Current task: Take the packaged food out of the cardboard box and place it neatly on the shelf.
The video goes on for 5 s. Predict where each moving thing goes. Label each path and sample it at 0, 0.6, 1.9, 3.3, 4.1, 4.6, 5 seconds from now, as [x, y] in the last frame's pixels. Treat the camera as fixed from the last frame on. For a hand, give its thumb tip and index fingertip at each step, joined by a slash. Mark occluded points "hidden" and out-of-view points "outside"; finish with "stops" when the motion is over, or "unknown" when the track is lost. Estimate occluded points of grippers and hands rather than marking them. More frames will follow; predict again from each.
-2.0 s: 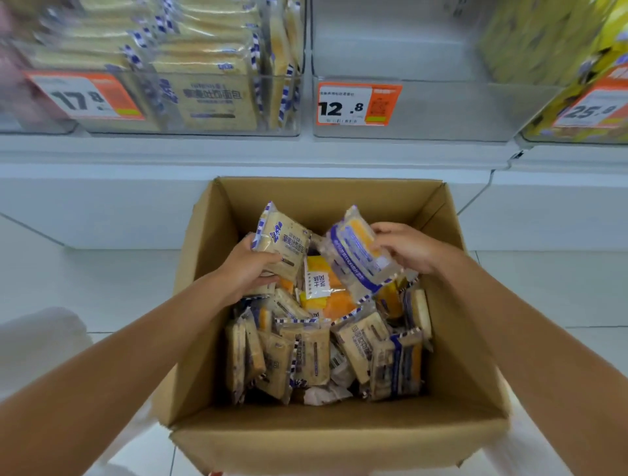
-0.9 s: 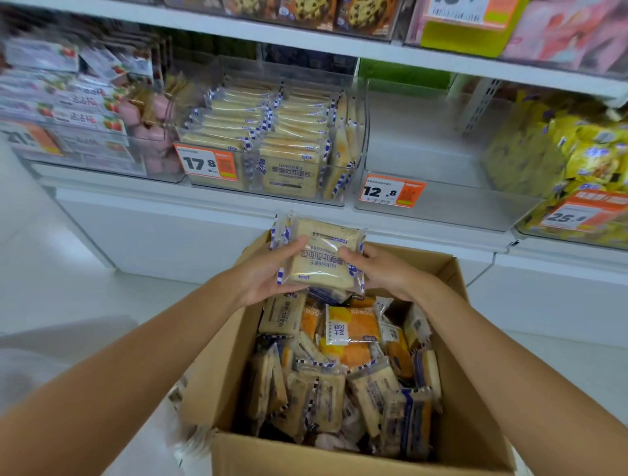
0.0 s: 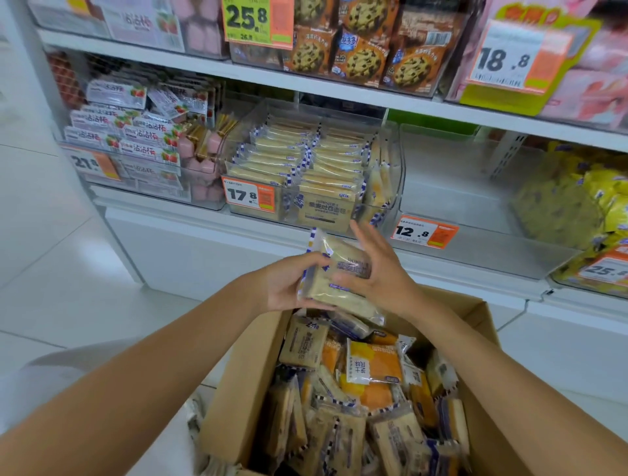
beige toast packet with blue-striped edges: [343, 277] [306, 144] [295, 106] [288, 109] [293, 108] stops
left hand: [334, 265]/[340, 266] [245, 124]/[246, 125] [238, 124]/[246, 122] [240, 126]/[245, 126] [327, 285]/[330, 289] [318, 320]/[318, 319] [352, 339]/[345, 334]
right hand: [330, 274]/[351, 220] [301, 131]/[318, 139] [297, 94]/[315, 101] [280, 122]/[287, 92] [383, 316]/[378, 314] [351, 336]/[356, 331] [383, 352]/[380, 328]

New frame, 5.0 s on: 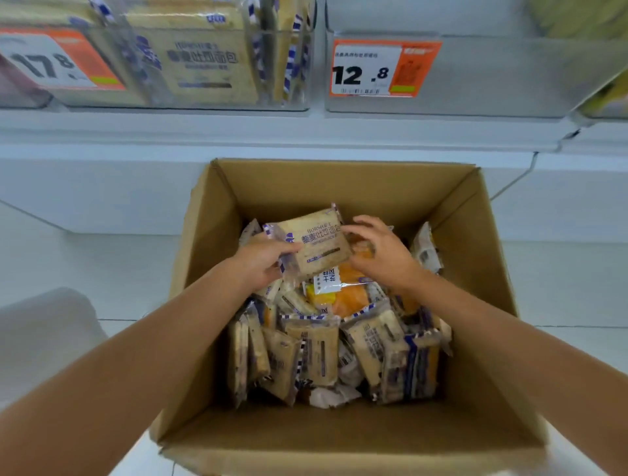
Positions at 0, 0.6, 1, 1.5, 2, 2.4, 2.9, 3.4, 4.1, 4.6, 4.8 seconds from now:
beige toast packet with blue-striped edges: [312, 242] [270, 254] [255, 219] hidden hidden hidden hidden hidden hidden hidden hidden
beige toast packet with blue-striped edges: [315, 350] [312, 341] [356, 244] [234, 183] outside outside outside outside outside outside outside
left hand: [305, 251]/[298, 244] [270, 256]/[271, 243] [257, 219]/[258, 210] [236, 167]/[245, 161] outside outside outside outside outside [78, 31]/[54, 31] [206, 162]/[200, 169]
right hand: [346, 258]/[341, 228] [316, 335]/[325, 311] [380, 249]/[378, 237] [244, 170]/[263, 160] outside outside outside outside outside [194, 21]/[185, 15] [277, 183]/[275, 178]

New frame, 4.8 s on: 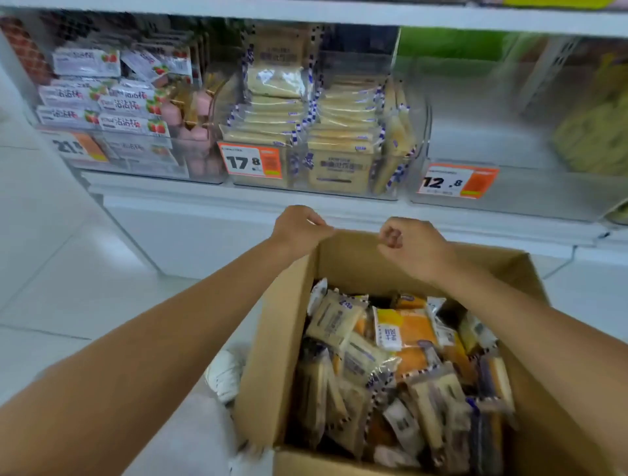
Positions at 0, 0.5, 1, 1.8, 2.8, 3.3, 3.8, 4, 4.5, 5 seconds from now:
beige toast packet with blue-striped edges: [335, 320] [333, 321] [363, 288] [359, 284] hidden hidden hidden hidden hidden hidden
beige toast packet with blue-striped edges: [365, 360] [365, 360] [365, 360] [412, 279] [280, 80] [278, 73] [274, 78] [272, 76] [270, 71] [270, 71]
left hand: [333, 229]/[327, 233] [341, 283]/[338, 275] [368, 290]/[362, 286] [364, 269]/[376, 278] [248, 69]/[228, 86] [249, 71]/[238, 76] [250, 90]/[238, 39] [248, 94]/[230, 63] [328, 221]/[320, 221] [380, 327]/[376, 326]
right hand: [379, 248]/[379, 244] [357, 315]/[362, 310] [414, 309]/[411, 296] [426, 299]/[443, 253] [283, 86]/[289, 97] [284, 78]/[316, 39] [278, 99]/[299, 31] [286, 97]/[314, 35] [376, 223]/[372, 222] [451, 384]/[456, 382]

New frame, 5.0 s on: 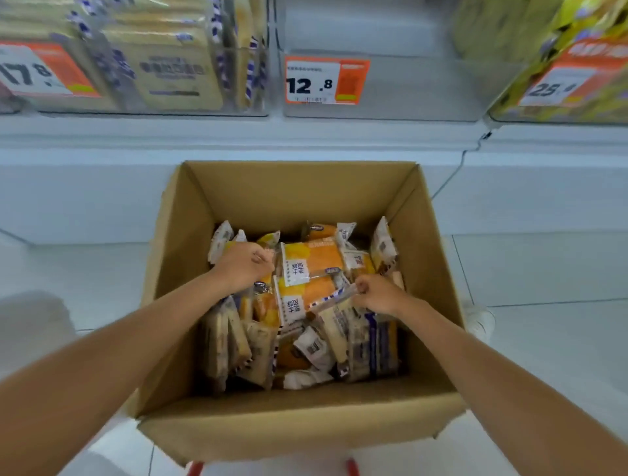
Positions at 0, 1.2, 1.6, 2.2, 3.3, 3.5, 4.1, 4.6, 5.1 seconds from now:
beige toast packet with blue-striped edges: [339, 322] [273, 267] [238, 235] [228, 225] hidden hidden hidden hidden hidden
beige toast packet with blue-striped edges: [373, 345] [373, 346] [307, 254] [297, 252] [103, 70] outside outside outside outside
left hand: [275, 264]/[272, 263] [271, 277]/[268, 268] [240, 244]/[232, 238] [230, 231]/[226, 224] [55, 57]/[86, 75] outside outside outside [225, 204]/[218, 199]
right hand: [351, 303]/[356, 301] [353, 324]/[350, 316] [314, 269]/[324, 238] [306, 270]/[296, 234] [78, 56]/[171, 46] outside outside outside [296, 218]/[295, 207]

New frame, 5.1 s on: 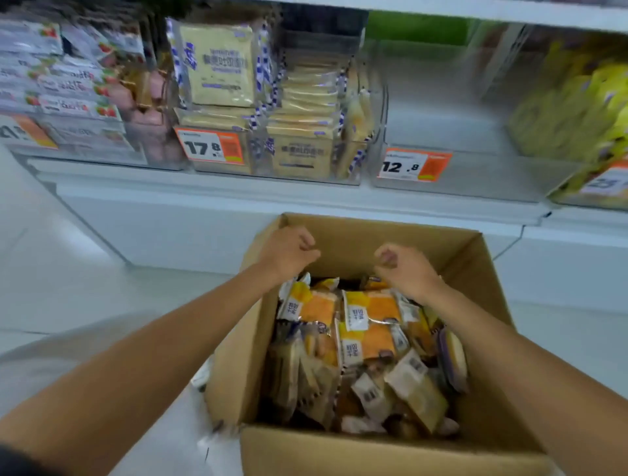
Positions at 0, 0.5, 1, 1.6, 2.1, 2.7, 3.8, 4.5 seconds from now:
beige toast packet with blue-striped edges: [321, 391] [322, 395] [355, 292] [293, 259] [310, 244] hidden hidden hidden
beige toast packet with blue-striped edges: [305, 371] [305, 371] [305, 371] [314, 377] [382, 283] [317, 201] [322, 41] [319, 40]
left hand: [320, 251]/[314, 246] [318, 288]/[315, 284] [347, 286]/[343, 284] [287, 259]/[283, 254] [307, 241]/[300, 237] [304, 185]/[304, 184] [252, 94]/[225, 25] [252, 95]/[226, 27]
right hand: [375, 268]/[374, 259] [322, 377]/[323, 375] [379, 275]/[372, 272] [308, 390]/[313, 372] [401, 272]/[389, 261] [317, 196]/[317, 184] [306, 48]/[318, 34] [312, 68]/[330, 0]

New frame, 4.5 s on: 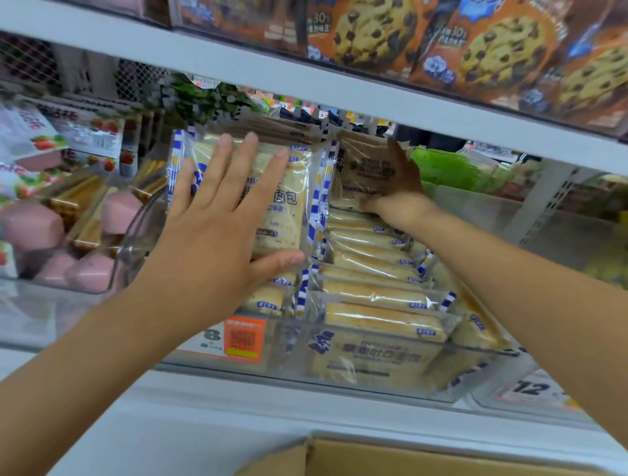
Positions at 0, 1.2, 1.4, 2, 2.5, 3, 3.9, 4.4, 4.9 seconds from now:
beige toast packet with blue-striped edges: [365, 175] [367, 170] [381, 180] stops
left hand: [308, 251]/[280, 144] [308, 250]/[279, 147] [296, 268]/[284, 149] outside outside outside outside outside [433, 338]/[393, 294]
right hand: [357, 204]/[388, 138] [350, 217]/[366, 166] [383, 231]/[379, 212] outside outside outside outside outside [565, 417]/[516, 343]

